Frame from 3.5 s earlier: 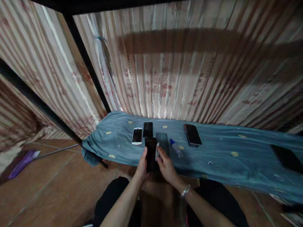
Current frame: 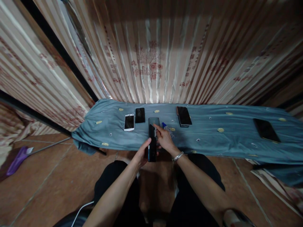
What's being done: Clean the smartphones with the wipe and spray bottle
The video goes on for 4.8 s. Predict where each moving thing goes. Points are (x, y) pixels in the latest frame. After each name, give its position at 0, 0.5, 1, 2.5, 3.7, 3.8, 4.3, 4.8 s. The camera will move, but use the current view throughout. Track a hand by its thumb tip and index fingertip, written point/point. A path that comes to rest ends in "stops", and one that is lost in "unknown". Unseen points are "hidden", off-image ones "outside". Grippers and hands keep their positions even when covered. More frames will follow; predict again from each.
dark blue smartphone: (152, 143) (149, 142) (152, 142) (148, 140) (140, 134) (140, 134) (141, 135) (138, 133)
small gray wipe cloth: (155, 131) (154, 132) (154, 131) (152, 134) (148, 146) (147, 145) (148, 139) (149, 143)
left hand: (151, 138)/(156, 140) (144, 136)/(154, 138) (149, 137)/(157, 139) (146, 134)/(152, 135) (138, 129)/(146, 132) (138, 129)/(147, 132) (138, 129)/(147, 131) (132, 127)/(139, 129)
right hand: (156, 131)/(152, 124) (155, 132)/(150, 125) (155, 131)/(150, 125) (154, 137)/(148, 131) (147, 144)/(143, 139) (147, 144)/(142, 139) (149, 141)/(144, 136) (149, 140)/(145, 137)

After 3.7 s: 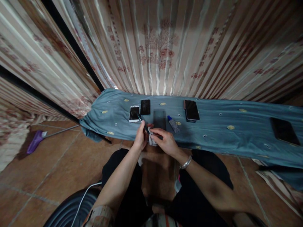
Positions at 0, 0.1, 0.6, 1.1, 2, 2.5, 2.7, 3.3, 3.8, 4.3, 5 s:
dark blue smartphone: (144, 125) (145, 126) (146, 126) (143, 124) (141, 123) (143, 122) (145, 124) (150, 126) (156, 133) (158, 135) (162, 136)
small gray wipe cloth: (152, 137) (152, 137) (152, 131) (154, 135) (152, 135) (151, 133) (150, 133) (150, 132) (155, 126) (157, 124) (162, 121)
left hand: (143, 120)/(151, 124) (143, 120)/(152, 124) (143, 120)/(152, 123) (137, 117)/(144, 120) (138, 118)/(142, 120) (141, 118)/(150, 122) (142, 118)/(152, 122) (144, 119)/(154, 125) (154, 124)/(160, 124) (158, 126)/(162, 128) (165, 133)/(166, 135)
right hand: (152, 136)/(148, 131) (151, 136)/(147, 130) (154, 133)/(148, 127) (153, 132)/(150, 129) (155, 133)/(150, 130) (154, 133)/(147, 127) (154, 134)/(146, 127) (155, 134)/(146, 128) (159, 129)/(152, 120) (161, 127)/(154, 120) (165, 123)/(159, 117)

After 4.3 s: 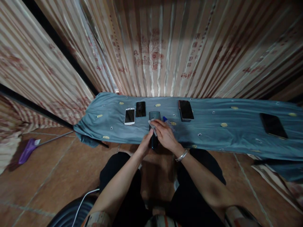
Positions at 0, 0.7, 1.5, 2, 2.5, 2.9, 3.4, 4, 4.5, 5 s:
dark blue smartphone: (154, 137) (158, 138) (156, 136) (153, 134) (152, 133) (151, 132) (150, 132) (148, 131) (150, 132) (150, 133)
small gray wipe cloth: (152, 126) (157, 123) (160, 122) (157, 126) (157, 127) (156, 131) (156, 134) stops
left hand: (153, 128)/(158, 130) (160, 135)/(161, 136) (155, 131)/(161, 135) (153, 129)/(159, 131) (152, 128)/(154, 128) (150, 127)/(153, 128) (148, 127)/(153, 127) (144, 124)/(151, 123) (144, 124)/(152, 125) (144, 126)/(146, 127)
right hand: (157, 128)/(149, 122) (160, 124)/(154, 118) (160, 124)/(156, 124) (155, 127)/(153, 128) (155, 128)/(152, 129) (154, 132)/(153, 134) stops

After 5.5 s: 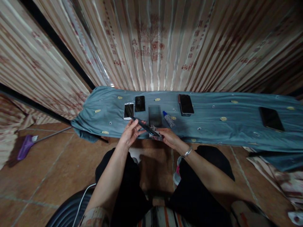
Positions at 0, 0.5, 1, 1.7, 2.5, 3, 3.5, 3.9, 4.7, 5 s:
dark blue smartphone: (145, 127) (143, 124) (142, 124) (140, 120) (142, 124) (153, 133) (152, 131) (157, 135) (156, 134) (154, 132)
small gray wipe cloth: (156, 134) (155, 131) (154, 129) (147, 126) (149, 130) (150, 122) (152, 122) (152, 122) (156, 121) (155, 123)
left hand: (139, 120)/(139, 121) (137, 118)/(134, 120) (141, 120)/(134, 118) (145, 121)/(135, 115) (138, 118)/(143, 121) (147, 121)/(152, 124) (146, 120)/(150, 122) (153, 124)/(155, 126) (150, 123)/(154, 124) (148, 121)/(153, 122)
right hand: (154, 132)/(153, 134) (157, 132)/(154, 134) (156, 130)/(150, 132) (149, 126)/(147, 130) (150, 131)/(142, 126) (152, 124)/(145, 116) (154, 124)/(147, 119) (156, 125)/(148, 118) (158, 122)/(152, 119) (158, 124)/(152, 120)

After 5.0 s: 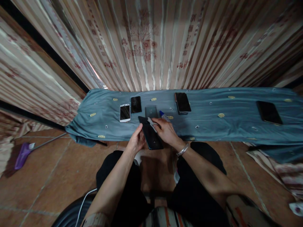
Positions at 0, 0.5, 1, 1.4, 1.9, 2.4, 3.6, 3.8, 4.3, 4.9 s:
dark blue smartphone: (150, 134) (145, 129) (141, 125) (145, 128) (143, 128) (140, 124) (150, 133) (151, 135) (157, 140) (157, 140)
small gray wipe cloth: (151, 124) (151, 129) (152, 135) (148, 130) (152, 131) (150, 135) (153, 126) (151, 125) (149, 123) (156, 122)
left hand: (143, 123)/(149, 124) (138, 121)/(144, 121) (134, 118)/(140, 120) (141, 121)/(145, 123) (136, 119)/(141, 121) (134, 119)/(139, 121) (144, 123)/(149, 124) (144, 123)/(149, 125) (152, 128)/(155, 129) (154, 131)/(156, 129)
right hand: (154, 125)/(148, 121) (154, 130)/(147, 128) (155, 133)/(147, 132) (152, 131)/(145, 129) (154, 131)/(149, 131) (151, 135)/(146, 133) (156, 127)/(149, 125) (154, 128)/(147, 123) (155, 126)/(145, 120) (157, 122)/(150, 120)

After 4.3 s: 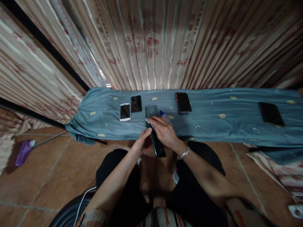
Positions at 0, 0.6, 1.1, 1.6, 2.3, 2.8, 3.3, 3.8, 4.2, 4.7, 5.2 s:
dark blue smartphone: (157, 140) (156, 140) (154, 136) (152, 133) (148, 131) (144, 128) (141, 124) (139, 124) (141, 124) (137, 122) (136, 123)
small gray wipe cloth: (149, 122) (156, 122) (156, 125) (156, 127) (155, 130) (159, 136) (157, 134) (155, 133) (149, 132) (149, 131) (151, 134)
left hand: (152, 128)/(155, 129) (154, 131)/(156, 129) (150, 127)/(152, 128) (147, 124)/(149, 126) (143, 123)/(145, 122) (138, 121)/(138, 122) (135, 119)/(134, 122) (136, 120)/(132, 122) (146, 124)/(138, 122) (140, 122)/(131, 120) (135, 120)/(134, 122)
right hand: (155, 125)/(145, 120) (157, 122)/(150, 120) (157, 123)/(150, 122) (156, 126)/(149, 128) (156, 129)/(150, 131) (160, 134)/(151, 134) (158, 131)/(150, 129) (155, 130)/(150, 127) (150, 129)/(146, 127) stops

